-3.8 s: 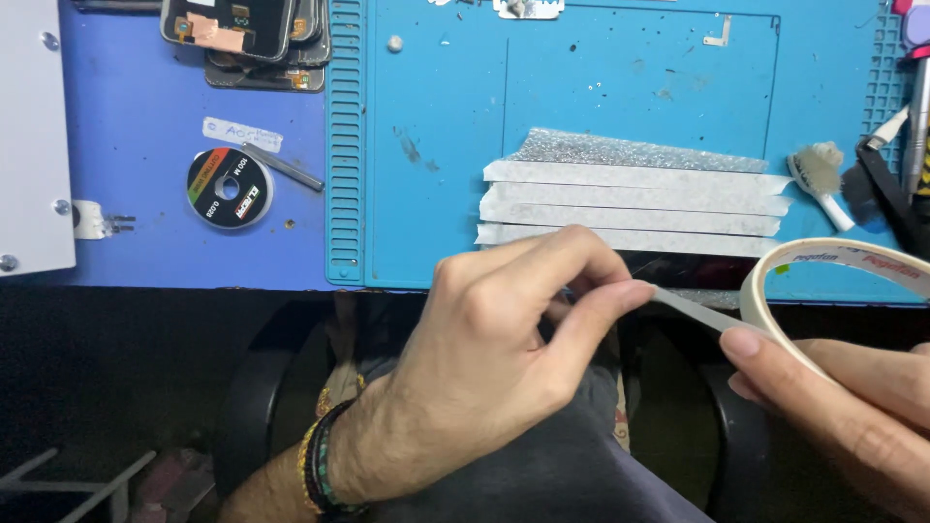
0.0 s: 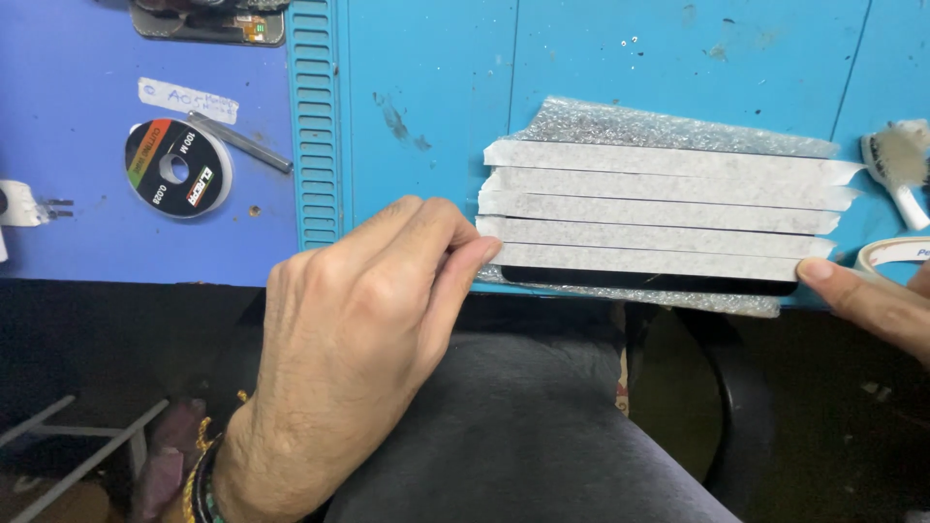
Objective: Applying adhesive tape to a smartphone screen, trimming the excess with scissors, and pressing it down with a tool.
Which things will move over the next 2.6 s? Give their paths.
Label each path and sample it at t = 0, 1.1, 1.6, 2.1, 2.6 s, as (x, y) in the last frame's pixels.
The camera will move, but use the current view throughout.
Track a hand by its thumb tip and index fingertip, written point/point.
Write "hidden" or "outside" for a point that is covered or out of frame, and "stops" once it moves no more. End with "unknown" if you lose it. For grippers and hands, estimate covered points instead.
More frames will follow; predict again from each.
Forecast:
roll of white masking tape: (901, 269) hidden hidden outside outside
left hand: (490, 242)/(450, 267) (831, 270)/(862, 259) (856, 257)/(827, 247) (812, 265)/(810, 261) (898, 325)/outside
right hand: (828, 290)/(823, 288) (842, 267)/(869, 272) (847, 281)/(896, 258) (918, 318)/(881, 284) (862, 393)/(893, 326)

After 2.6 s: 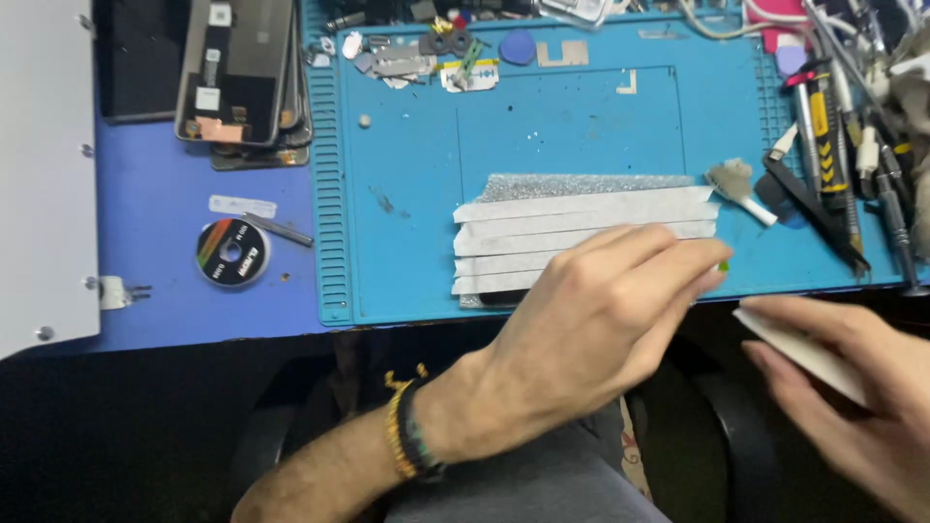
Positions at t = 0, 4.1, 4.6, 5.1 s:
roll of white masking tape: (802, 356) hidden hidden (789, 264)
left hand: (711, 281)/(724, 256) (461, 299)/(446, 318) (453, 288)/(436, 318) (452, 292)/(431, 316)

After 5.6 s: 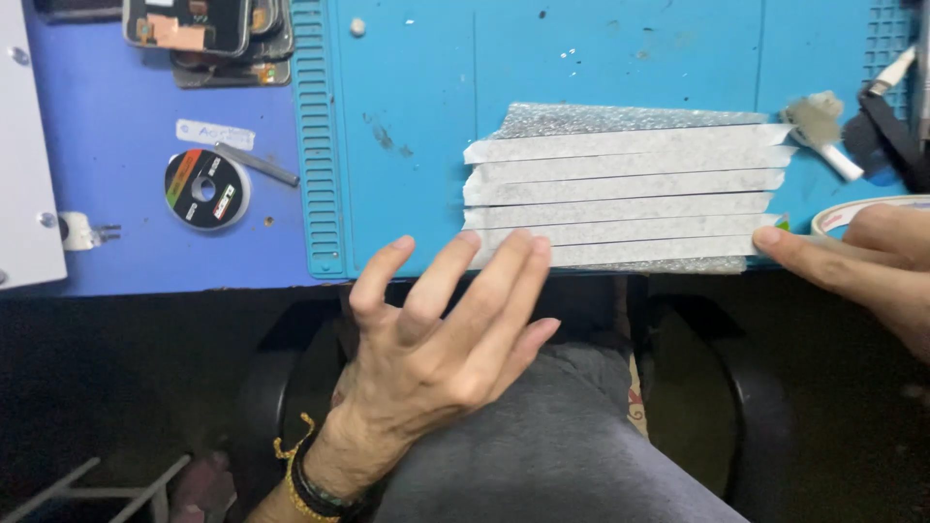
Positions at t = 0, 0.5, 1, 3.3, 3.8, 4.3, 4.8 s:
roll of white masking tape: (865, 221) outside outside hidden hidden hidden hidden
tape-covered smartphone screen: (625, 196) (625, 196) (625, 196) (652, 180) (619, 195) (643, 188) (655, 133)
bubble wrap sheet: (618, 118) (618, 118) (618, 118) (618, 118) (618, 118) (618, 118) (713, 252)
left hand: (546, 315)/(542, 247) (667, 265)/(668, 224) (820, 236)/(815, 230) (682, 238)/(701, 97) (679, 232)/(690, 116) (678, 268)/(692, 151) outside
right hand: (830, 279)/(766, 221) (797, 237)/(810, 227) (813, 247)/(860, 258) (926, 358)/(929, 338) (926, 287)/(907, 280) (755, 345)/(730, 302) (751, 305)/(741, 292)

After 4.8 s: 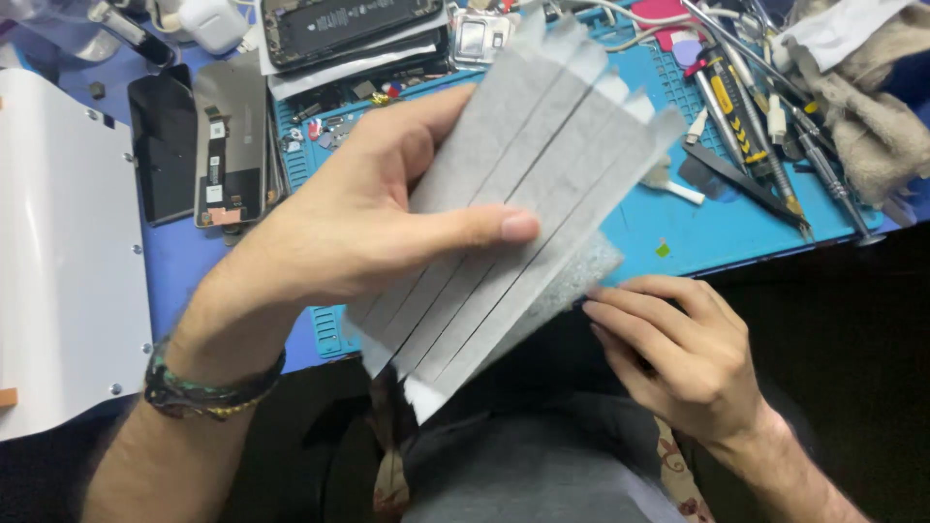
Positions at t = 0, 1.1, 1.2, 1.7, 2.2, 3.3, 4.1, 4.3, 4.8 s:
tape-covered smartphone screen: (501, 215) (342, 301) (400, 297) (487, 313) (502, 312) (495, 301) (528, 308) (524, 310) (520, 314)
bubble wrap sheet: (574, 283) (518, 259) (482, 344) (363, 247) stops
left hand: (531, 222)/(544, 148) (319, 301)/(372, 172) (408, 281)/(437, 193) (505, 253)/(523, 207) (513, 257)/(547, 208) (505, 241)/(551, 196) (539, 272)/(580, 236) (536, 273)/(587, 218) (530, 275)/(580, 218)
right hand: (602, 316)/(590, 307) (462, 371)/(470, 295) (481, 368)/(497, 308) (789, 179)/(773, 177) (805, 18)/(780, 7) (632, 323)/(652, 278) (634, 316)/(654, 271) (635, 322)/(650, 272) (634, 325)/(662, 290)

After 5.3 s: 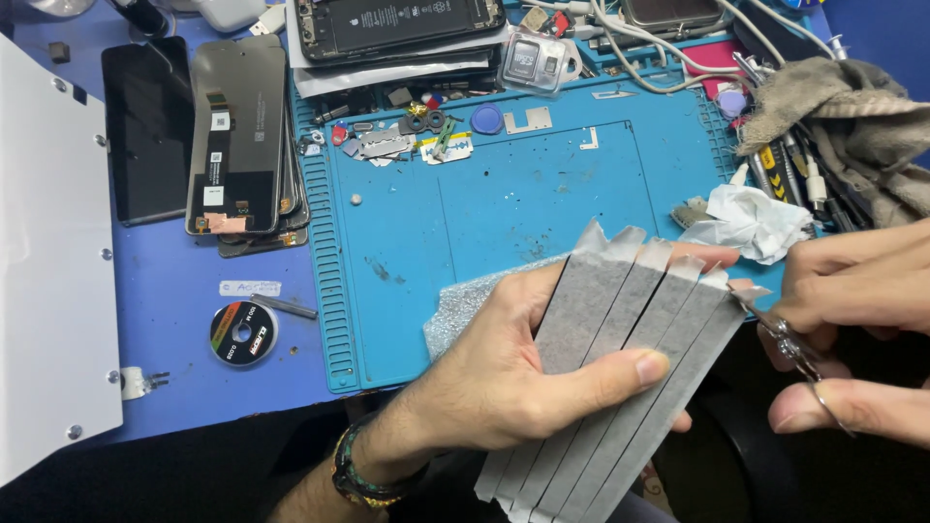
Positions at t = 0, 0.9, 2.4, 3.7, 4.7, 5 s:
small metal scissors: (785, 341) (799, 345) (797, 346) (777, 321) (768, 311) (760, 295)
left hand: (665, 365)/(704, 272) (668, 372)/(663, 358) (668, 369)/(678, 327) (667, 363)/(673, 319) (663, 358)/(666, 318) (659, 350)/(661, 318)
right hand: (766, 418)/(779, 378) (772, 420)/(805, 367) (781, 413)/(794, 346) (754, 382)/(775, 305) (759, 378)/(764, 303) (758, 353)/(792, 306)

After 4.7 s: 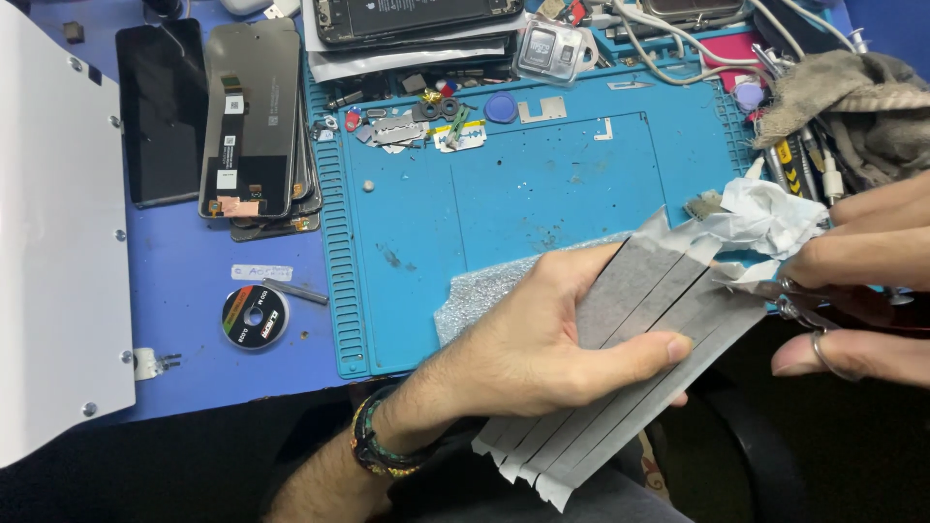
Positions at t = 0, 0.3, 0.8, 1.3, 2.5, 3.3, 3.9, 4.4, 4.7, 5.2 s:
small metal scissors: (785, 302) (776, 286) (737, 276) (743, 270) (748, 275) (793, 295) (757, 297) (745, 285) (743, 285) (744, 278)
left hand: (684, 341)/(686, 303) (680, 334)/(681, 304) (673, 324)/(674, 292) (666, 323)/(642, 308) (676, 340)/(681, 294) (676, 346)/(722, 242) (679, 355)/(733, 252) (671, 350)/(722, 238) (675, 352)/(725, 236) (693, 347)/(726, 230)
right hand: (773, 369)/(780, 294) (773, 344)/(809, 297) (736, 342)/(771, 285) (742, 329)/(779, 282) (746, 329)/(784, 284) (771, 359)/(843, 301) (749, 354)/(775, 298) (735, 339)/(785, 294) (735, 338)/(783, 294) (731, 339)/(749, 296)

